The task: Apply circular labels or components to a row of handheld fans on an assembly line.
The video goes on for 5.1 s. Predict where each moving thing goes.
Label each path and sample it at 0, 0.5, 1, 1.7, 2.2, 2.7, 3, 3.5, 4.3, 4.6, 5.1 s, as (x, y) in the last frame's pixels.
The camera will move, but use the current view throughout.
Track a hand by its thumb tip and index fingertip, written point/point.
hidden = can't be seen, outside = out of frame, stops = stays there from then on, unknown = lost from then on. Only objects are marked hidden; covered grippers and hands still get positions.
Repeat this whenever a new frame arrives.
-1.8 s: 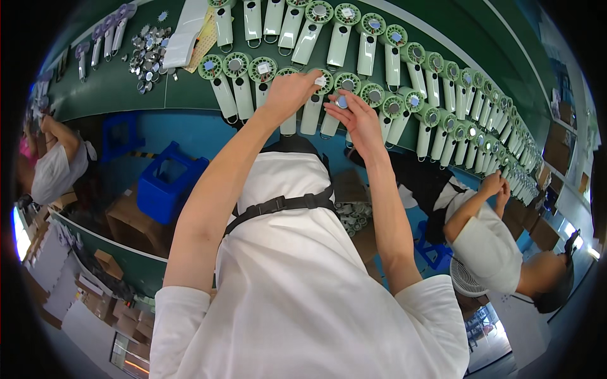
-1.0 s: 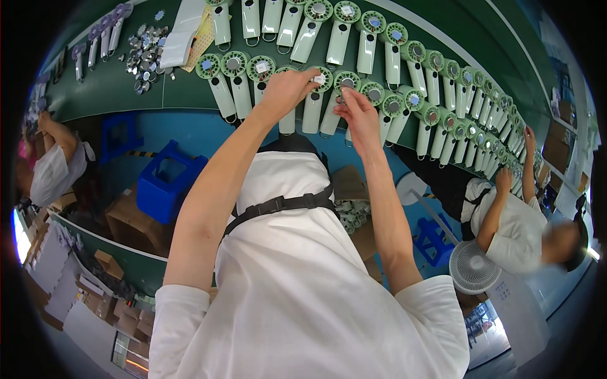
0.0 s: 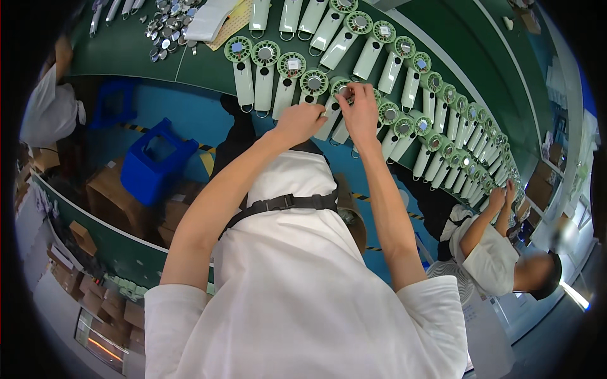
spiky silver disc with blue pad: hidden hidden hidden hidden (300, 122) (248, 108) (218, 83) (180, 52) stops
round silver metal cap: hidden hidden hidden hidden hidden hidden hidden hidden (154, 60) (174, 63) (197, 70)
left hand: (325, 118)/(321, 113) (339, 126)/(319, 120) (338, 124)/(318, 123) (337, 123)/(318, 124) (309, 96)/(315, 112) (255, 95)/(262, 93) (203, 70)/(201, 64) (175, 63)/(163, 58) (157, 61)/(153, 60) (178, 65)/(174, 62) (199, 74)/(194, 68)
right hand: (339, 98)/(349, 89) (344, 94)/(349, 88) (343, 94)/(349, 90) (342, 94)/(349, 89) (342, 94)/(350, 87) (303, 94)/(305, 86) (243, 91)/(245, 83) (211, 91)/(216, 87) (299, 74)/(309, 69) (298, 74)/(307, 70) (295, 73)/(303, 70)

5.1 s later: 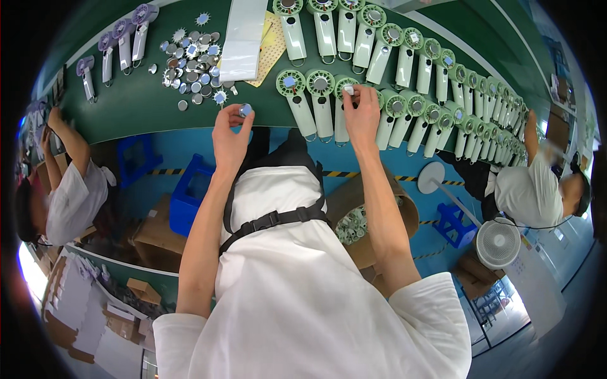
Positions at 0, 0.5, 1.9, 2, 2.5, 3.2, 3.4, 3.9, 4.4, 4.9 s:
round silver metal cap: (246, 110) (266, 105) (356, 112) (362, 107) (351, 94) (348, 92) (346, 88) (346, 91) stops
left hand: (250, 115)/(241, 109) (275, 113)/(265, 102) (355, 122)/(350, 102) (348, 126)/(345, 109) (335, 144)/(345, 130) (334, 146)/(348, 130) (334, 145)/(349, 128) (339, 145)/(353, 128) (311, 133)/(309, 129) (210, 106)/(198, 99)
right hand: (345, 93)/(352, 89) (344, 90)/(352, 87) (366, 109)/(352, 107) (365, 105)/(362, 99) (346, 97)/(352, 88) (345, 96)/(352, 90) (343, 92)/(351, 89) (346, 94)/(353, 89) (349, 94)/(355, 86) (323, 116)/(331, 106)

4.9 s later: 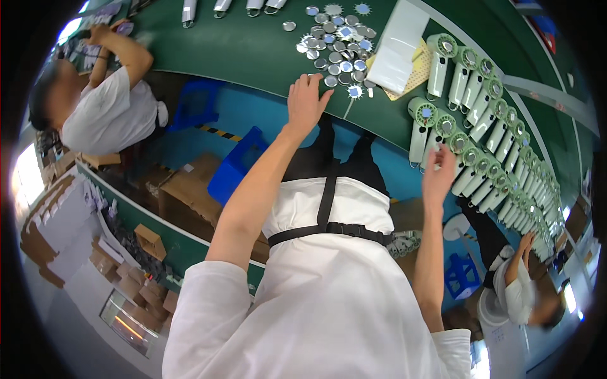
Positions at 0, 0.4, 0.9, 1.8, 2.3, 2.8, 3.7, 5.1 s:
round silver metal cap: hidden (333, 96) (421, 131) (421, 116) (421, 115) (435, 119) hidden hidden
spiky silver disc with blue pad: (426, 113) (426, 113) (426, 113) (426, 113) (426, 113) (426, 113) (422, 135) (404, 124)
left hand: (331, 92)/(322, 79) (336, 106)/(330, 97) (403, 147)/(405, 131) (397, 156)/(411, 147) (397, 155)/(413, 148) (398, 155)/(414, 147) (410, 131)/(418, 122) (395, 128)/(396, 110)
right hand: (432, 151)/(439, 145) (381, 132)/(376, 129) (425, 134)/(424, 126) (417, 119)/(426, 112) (417, 118)/(426, 112) (435, 118)/(438, 115) (425, 144)/(419, 136) (411, 128)/(405, 125)

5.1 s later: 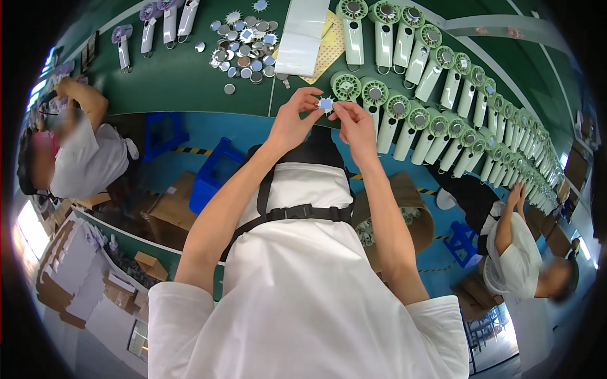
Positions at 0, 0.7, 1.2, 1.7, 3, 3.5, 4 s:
spiky silver disc with blue pad: (325, 105) (349, 88) (348, 96) (353, 90) (348, 87) stops
left hand: (321, 111)/(318, 93) (344, 100)/(336, 73) (344, 99)/(341, 98) (329, 89)/(326, 87) (341, 87)/(337, 72) (341, 85)/(336, 71) (342, 83)/(332, 72)
right hand: (337, 107)/(334, 105) (359, 88)/(359, 89) (358, 94)/(357, 93) (364, 88)/(363, 88) (357, 89)/(365, 84) (358, 89)/(363, 82) (344, 112)/(350, 103)

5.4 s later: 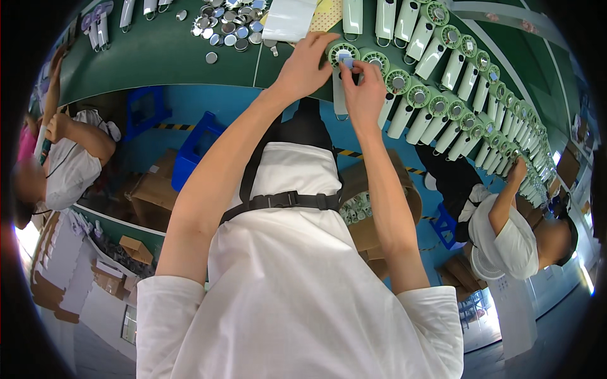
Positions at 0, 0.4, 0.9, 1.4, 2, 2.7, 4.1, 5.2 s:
left hand: (333, 66)/(338, 39) (335, 73)/(345, 42) (336, 72)/(343, 44) (341, 74)/(347, 43) (345, 72)/(346, 43) (344, 64)/(341, 43) (351, 99)/(353, 83) (340, 74)/(346, 42)
right hand: (343, 68)/(353, 63) (343, 64)/(353, 65) (343, 63)/(355, 60) (348, 61)/(356, 62) (350, 61)/(358, 64) (355, 61)/(361, 54) (355, 86)/(359, 72) (343, 66)/(352, 56)

